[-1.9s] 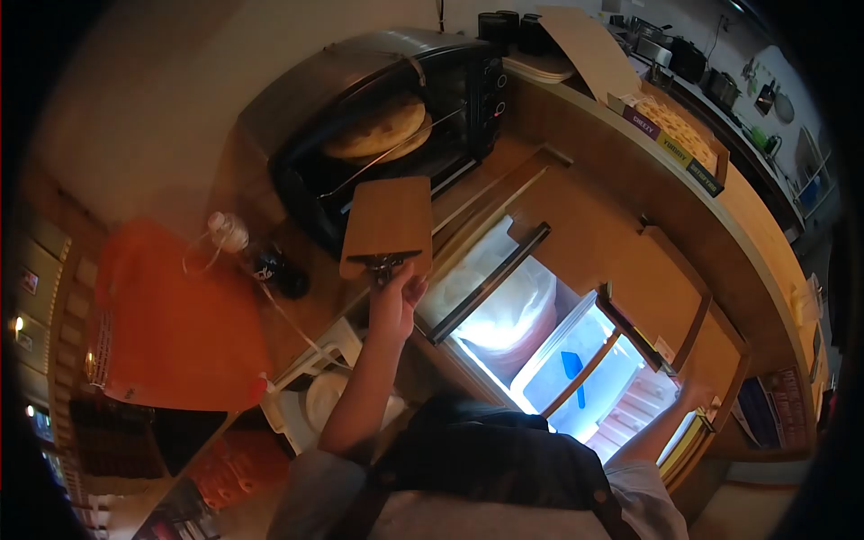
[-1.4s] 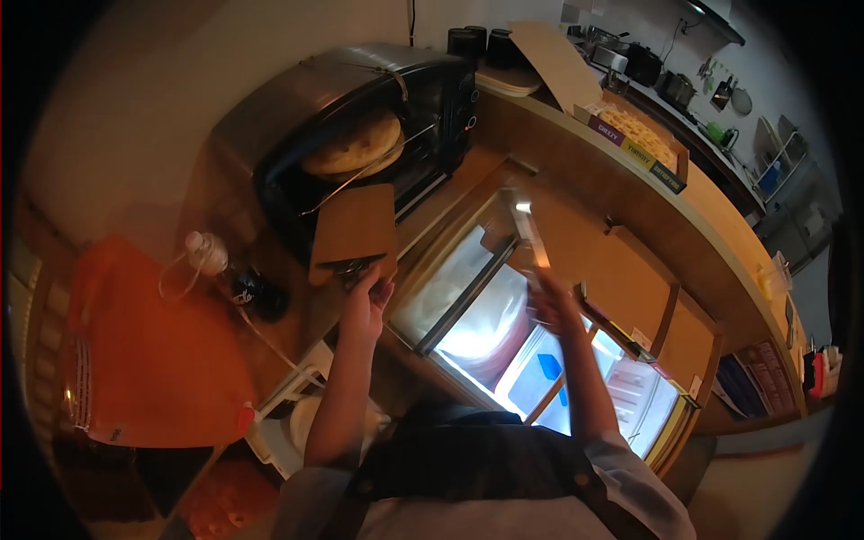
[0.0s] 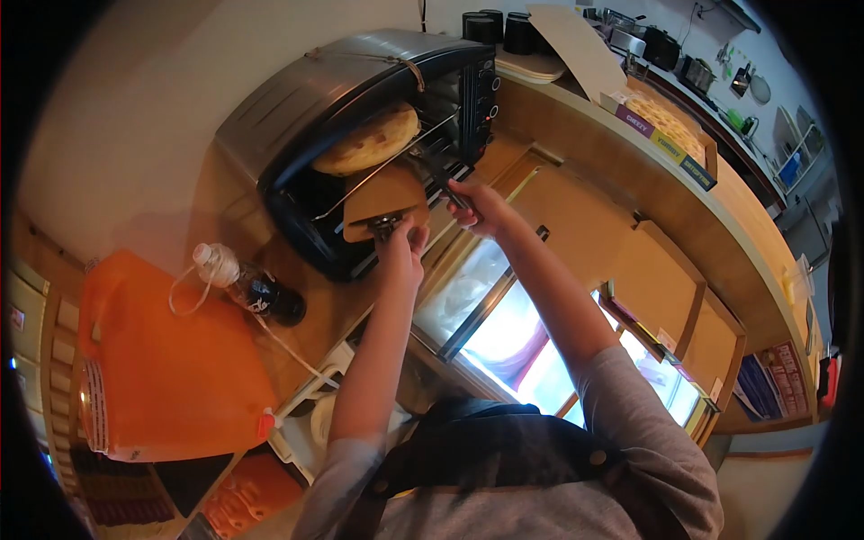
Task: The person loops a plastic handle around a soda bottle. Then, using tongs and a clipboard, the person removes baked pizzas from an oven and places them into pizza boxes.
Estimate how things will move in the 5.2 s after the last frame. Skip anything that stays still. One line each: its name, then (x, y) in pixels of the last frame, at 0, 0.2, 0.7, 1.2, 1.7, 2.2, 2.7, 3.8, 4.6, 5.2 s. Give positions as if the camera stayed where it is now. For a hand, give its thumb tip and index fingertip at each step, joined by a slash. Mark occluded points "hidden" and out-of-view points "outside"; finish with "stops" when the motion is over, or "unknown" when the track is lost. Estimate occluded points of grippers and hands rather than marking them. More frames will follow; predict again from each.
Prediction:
brown clipboard with metal clip: (385, 201) (377, 186) (400, 214) (460, 281) (637, 299) (663, 303) (457, 246) (354, 275) (375, 241) (372, 231)
metal tongs: (444, 184) (441, 186) (523, 231) (559, 254) (699, 318) (698, 339) (633, 296) (462, 195) (478, 189) (527, 226)
ham and cheese pizza: (382, 154) (382, 155) (403, 170) (475, 228) (654, 269) (673, 289) (661, 290) stops
left hand: (412, 217)/(395, 211) (406, 189)/(396, 189) (423, 241)/(410, 235) (466, 326)/(458, 313) (625, 332)/(622, 320) (643, 311)/(640, 304) (461, 308)/(448, 295) (355, 330)/(350, 316) (367, 297)/(365, 287) (370, 295)/(376, 286)
right hand: (452, 181)/(444, 195) (455, 191)/(445, 205) (547, 249)/(528, 264) (578, 273)/(558, 284) (702, 341)/(689, 340) (699, 354)/(694, 361) (649, 316)/(633, 325) (473, 191)/(468, 212) (494, 209)/(487, 228) (543, 249)/(533, 264)

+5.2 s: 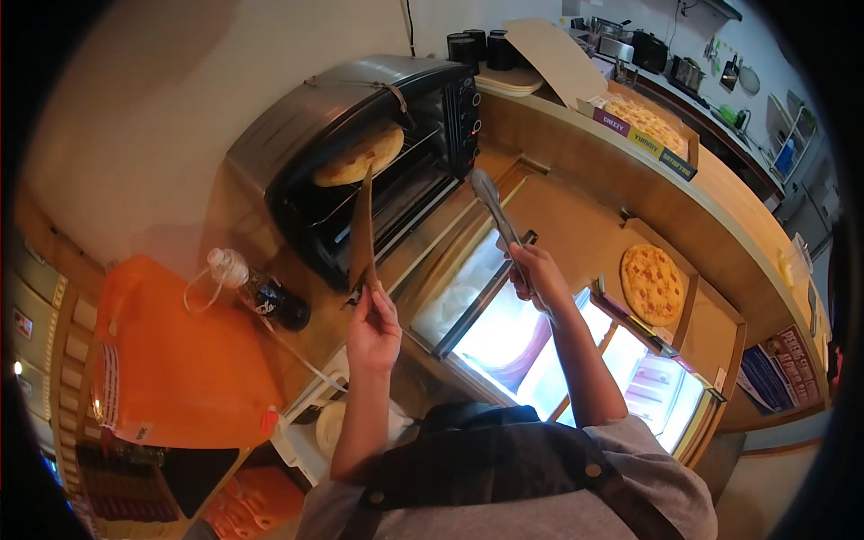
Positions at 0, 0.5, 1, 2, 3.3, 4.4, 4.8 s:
brown clipboard with metal clip: (362, 232) (375, 243) (343, 231) (361, 186) (406, 294) (546, 259) (610, 257)
metal tongs: (501, 223) (444, 173) (418, 148) (427, 145) (504, 236) (618, 316) (702, 369)
ham and cheese pizza: (359, 155) (359, 155) (359, 155) (350, 156) (421, 238) (358, 176) (358, 176)
left hand: (361, 288)/(366, 279) (374, 299)/(370, 290) (345, 275)/(345, 263) (392, 193)/(382, 194) (420, 339)/(414, 327) (524, 303)/(520, 293) (589, 262)/(583, 260)
right hand: (517, 243)/(510, 258) (458, 183)/(455, 204) (423, 147)/(429, 157) (437, 141)/(424, 165) (517, 243)/(496, 257) (630, 343)/(609, 348) (708, 386)/(691, 392)

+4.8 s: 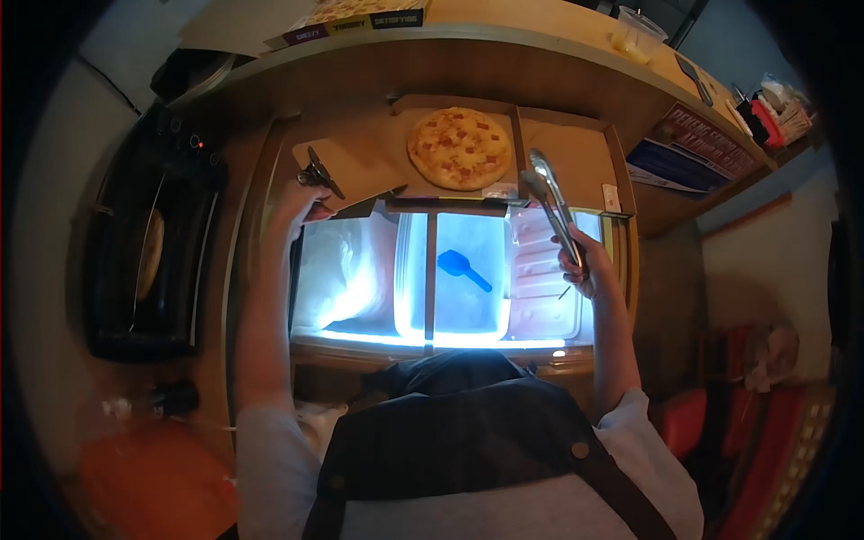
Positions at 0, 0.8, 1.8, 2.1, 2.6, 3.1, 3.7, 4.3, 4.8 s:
brown clipboard with metal clip: (354, 165) (378, 157) (417, 138) (411, 140) (324, 202) (176, 356) (141, 272) (146, 244) (150, 400)
metal tongs: (555, 209) (552, 184) (548, 182) (559, 182) (531, 184) (431, 216) (434, 229) (372, 243) (140, 278)
ham and cheese pizza: (459, 147) (459, 147) (465, 145) (458, 147) (391, 156) (186, 279) (126, 263) (124, 256) (116, 264)
left hand: (329, 188)/(328, 188) (337, 170)/(337, 173) (408, 142)/(408, 143) (404, 146)/(407, 145) (330, 216)/(339, 206) (193, 363)/(192, 357) (140, 235)/(146, 232) (156, 223)/(153, 222) (196, 443)/(188, 425)
right hand: (574, 225)/(557, 242) (569, 201)/(550, 214) (569, 205)/(547, 216) (578, 205)/(556, 214) (555, 210)/(530, 220) (464, 233)/(444, 252) (464, 253)/(440, 270) (408, 262)/(393, 282) (159, 276)/(177, 291)

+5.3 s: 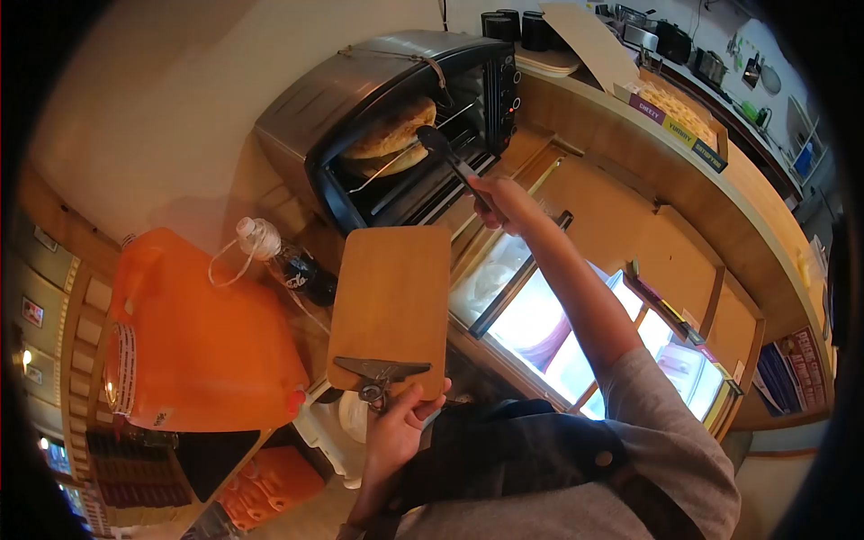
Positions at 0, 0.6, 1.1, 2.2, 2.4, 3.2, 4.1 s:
brown clipboard with metal clip: (390, 310) (398, 295) (400, 297) (699, 288) (763, 230) (747, 182) (747, 182)
metal tongs: (459, 169) (470, 177) (471, 188) (740, 332) (802, 278) (762, 198) (767, 212)
left hand: (416, 389)/(420, 367) (422, 377)/(424, 354) (421, 377)/(423, 356) (699, 340)/(701, 322) (778, 277)/(779, 271) (632, 314)/(635, 306) (457, 330)/(480, 319)
right hand: (473, 177)/(468, 195) (489, 189)/(482, 208) (486, 210)/(489, 229) (745, 353)/(739, 358) (800, 318)/(793, 321) (776, 223)/(789, 229) (456, 95)/(470, 97)

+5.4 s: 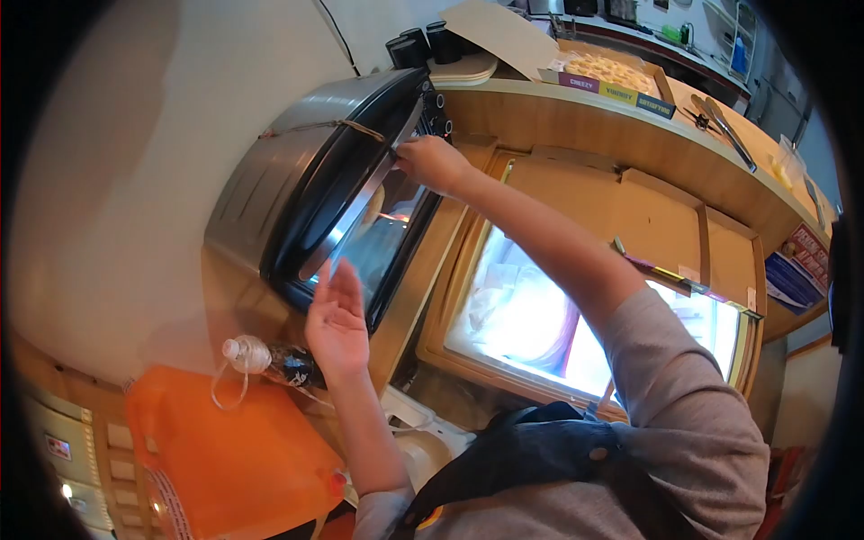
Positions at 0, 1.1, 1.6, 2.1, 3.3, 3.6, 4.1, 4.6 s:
glass oven door with handle: (374, 232) (423, 203) stops
left hand: (337, 303)/(334, 269) (411, 150)/(374, 176) (410, 148)/(376, 177) (415, 149)/(379, 179) (405, 152)/(379, 180) stops
right hand: (398, 167)/(402, 160) (756, 383)/(745, 398) stops

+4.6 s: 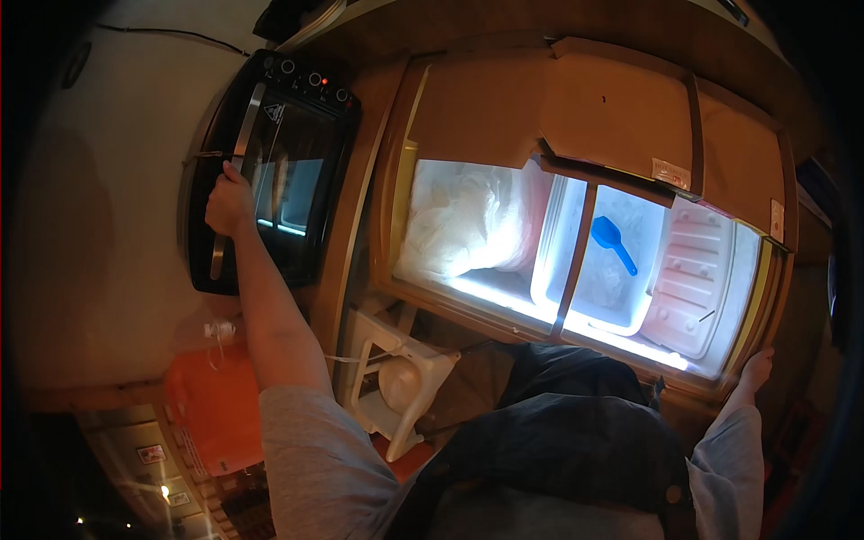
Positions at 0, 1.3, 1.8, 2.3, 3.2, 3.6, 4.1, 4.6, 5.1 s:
right hand: (772, 346)/(764, 354) (772, 344)/(763, 354) (774, 349)/(762, 358) (775, 352)/(765, 357) (774, 353)/(764, 359) (775, 354)/(765, 358) (775, 354)/(765, 358) (744, 294)/(764, 289) (582, 275)/(591, 226)

